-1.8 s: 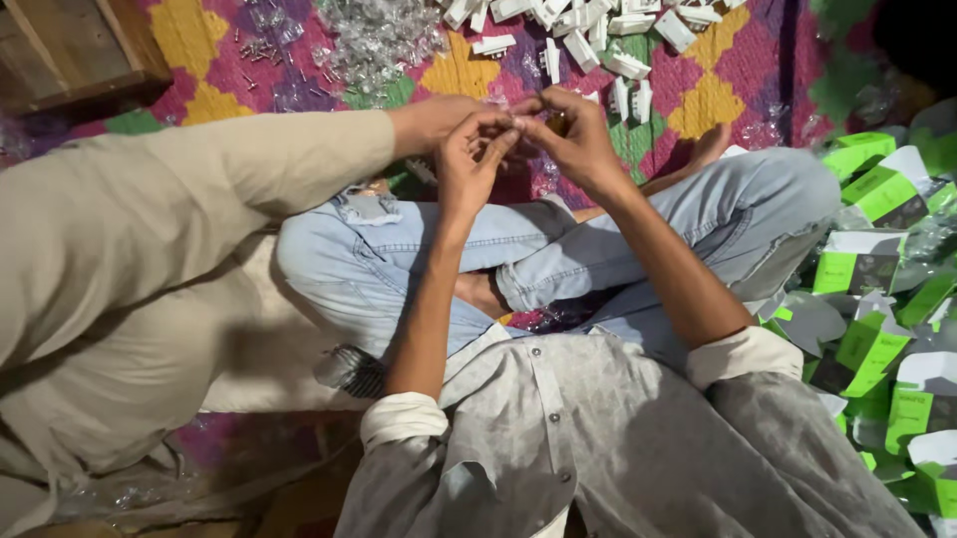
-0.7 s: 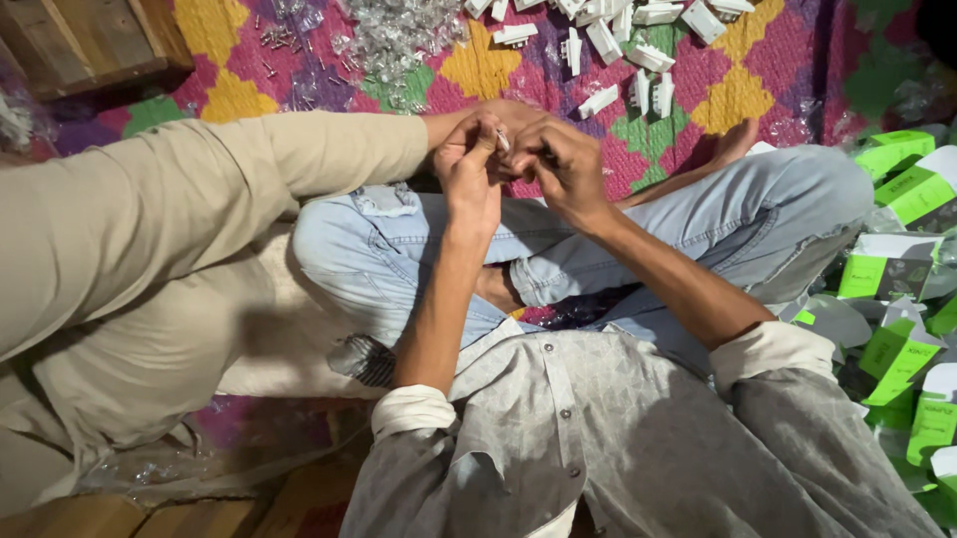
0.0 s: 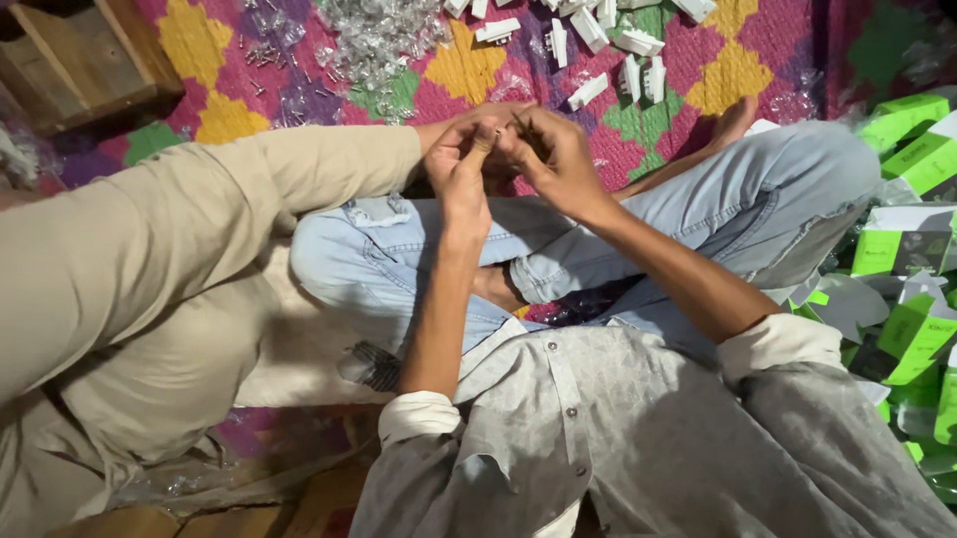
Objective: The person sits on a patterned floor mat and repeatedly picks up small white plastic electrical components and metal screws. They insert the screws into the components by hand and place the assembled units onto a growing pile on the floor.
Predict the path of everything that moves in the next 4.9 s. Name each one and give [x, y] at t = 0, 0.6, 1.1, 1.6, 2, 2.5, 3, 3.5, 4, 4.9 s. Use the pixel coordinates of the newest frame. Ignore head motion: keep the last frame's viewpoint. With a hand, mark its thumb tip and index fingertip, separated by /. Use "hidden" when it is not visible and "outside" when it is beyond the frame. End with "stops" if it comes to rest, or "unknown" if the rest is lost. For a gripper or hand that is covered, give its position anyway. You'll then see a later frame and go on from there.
yellow-handled screwdriver: hidden hidden [554, 124] hidden hidden hidden hidden hidden hidden [572, 155]
small clear plastic screw packet: [498, 133] [509, 146] [515, 139] [521, 136] [498, 87] stops
left hand: [488, 126]/[491, 128] [500, 134]/[500, 136] [512, 139]/[503, 142] [501, 137]/[500, 134] [466, 121]/[470, 120] [488, 115]/[458, 74] [488, 142]/[469, 113] [472, 131]/[471, 99] [454, 119]/[454, 104] [461, 129]/[464, 120]
right hand: [504, 142]/[515, 142] [517, 142]/[517, 127] [521, 135]/[515, 130] [558, 109]/[562, 110] [525, 119]/[526, 106] [574, 66]/[573, 63] [573, 140]/[587, 129] [518, 129]/[500, 107] [501, 146]/[480, 110] [486, 147]/[468, 133]

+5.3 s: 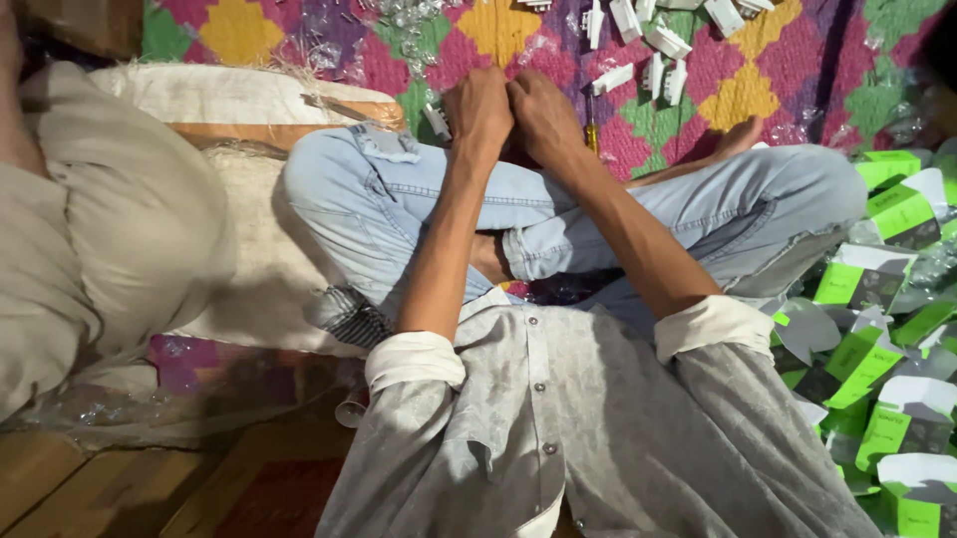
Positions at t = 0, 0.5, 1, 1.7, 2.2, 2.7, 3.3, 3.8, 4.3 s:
handful of small metal screws: hidden hidden [562, 68] [562, 82] [554, 76] [548, 78] [574, 71] [595, 66] [567, 69]
left hand: [499, 87]/[500, 84] [540, 74]/[537, 61] [502, 82]/[498, 68] [523, 73]/[520, 56] [519, 52]/[510, 50] [510, 74]/[501, 70] [565, 81]/[565, 59] [552, 108]/[541, 95] [535, 109]/[535, 90]
right hand: [511, 105]/[502, 85] [530, 42]/[513, 52] [559, 17]/[549, 37] [564, 25]/[548, 53] [553, 19]/[541, 48] [549, 21]/[534, 48] [552, 25]/[537, 40] [601, 4]/[593, 29] [572, 5]/[561, 33]

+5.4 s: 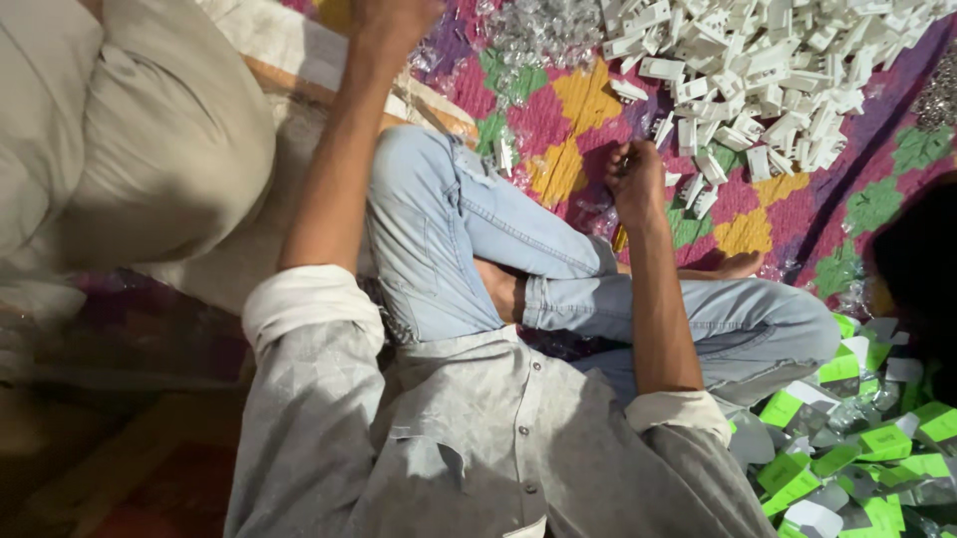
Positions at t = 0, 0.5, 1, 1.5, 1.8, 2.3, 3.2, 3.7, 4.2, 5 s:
handful of small metal screws: [624, 161] [621, 158] [625, 159] [625, 159] [624, 158] [626, 158] [626, 158] [615, 151] [526, 101] [563, 139]
right hand: [637, 125]/[624, 140] [632, 117]/[619, 131] [635, 123]/[622, 136] [635, 123]/[622, 137] [634, 127]/[621, 139] [637, 124]/[622, 138] [633, 124]/[619, 139] [625, 116]/[616, 132] [546, 68]/[528, 71] [578, 112]/[566, 118]

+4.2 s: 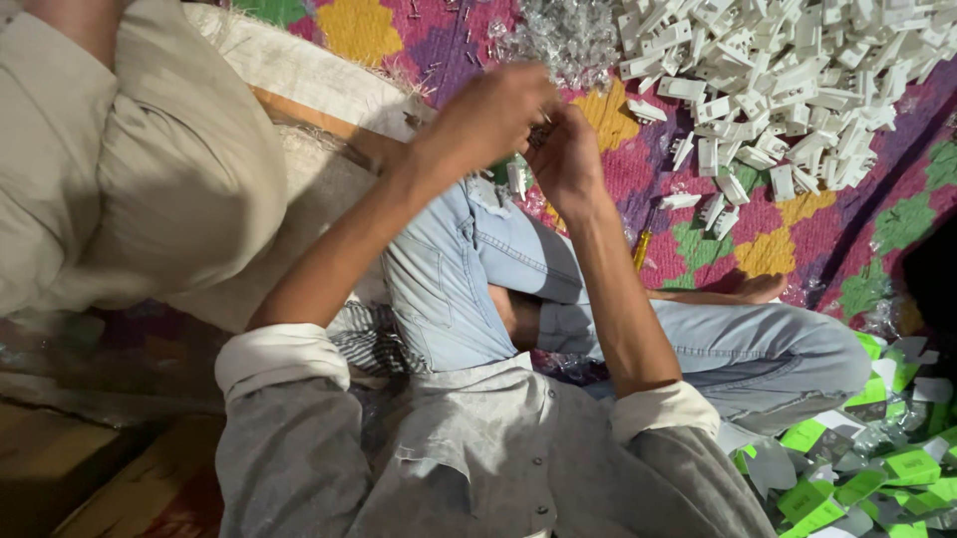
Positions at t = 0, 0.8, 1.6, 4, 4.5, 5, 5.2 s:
handful of small metal screws: [540, 134] [578, 171] [574, 186] [579, 177] [585, 181] stops
left hand: [521, 113]/[545, 104] [456, 75]/[443, 39] [433, 73]/[449, 46] unknown
right hand: [561, 102]/[542, 105] [593, 144]/[581, 151] [589, 160]/[576, 167] [593, 152]/[582, 159] [602, 156]/[590, 162] stops

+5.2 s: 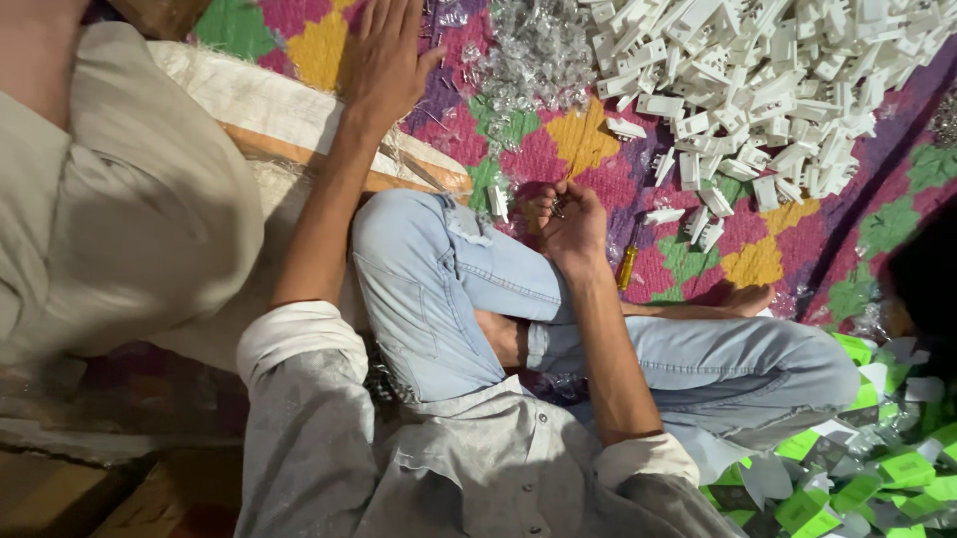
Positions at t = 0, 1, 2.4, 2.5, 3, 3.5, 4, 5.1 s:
handful of small metal screws: [559, 206] [557, 211] [558, 193] [562, 192] [566, 195] [558, 199] [576, 217] hidden
left hand: [455, 41]/outside [414, 50]/[436, 25] outside unknown
right hand: [573, 181]/[562, 187] [573, 183]/[560, 190] [578, 168]/[565, 173] [583, 166]/[569, 171] [587, 170]/[572, 173] [586, 180]/[567, 180] [605, 188]/[569, 174] [603, 188]/[565, 179]

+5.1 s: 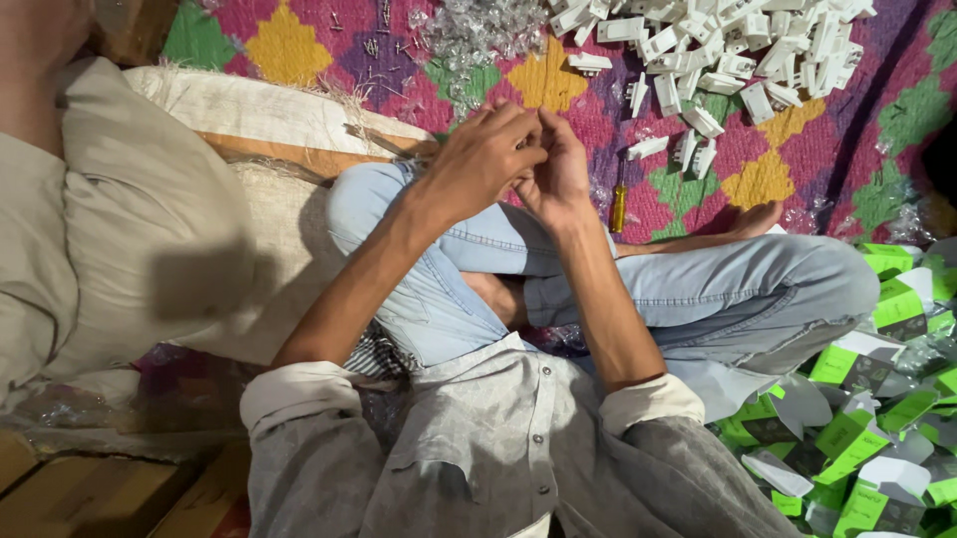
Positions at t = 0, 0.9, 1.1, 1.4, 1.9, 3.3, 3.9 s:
left hand: [518, 169]/[539, 155] [387, 62]/[394, 52] unknown
right hand: [547, 110]/[507, 108] [552, 112]/[513, 105] [554, 106]/[513, 97] [553, 107]/[513, 102] [549, 109]/[509, 107] [544, 124]/[524, 126] [554, 117]/[540, 120]

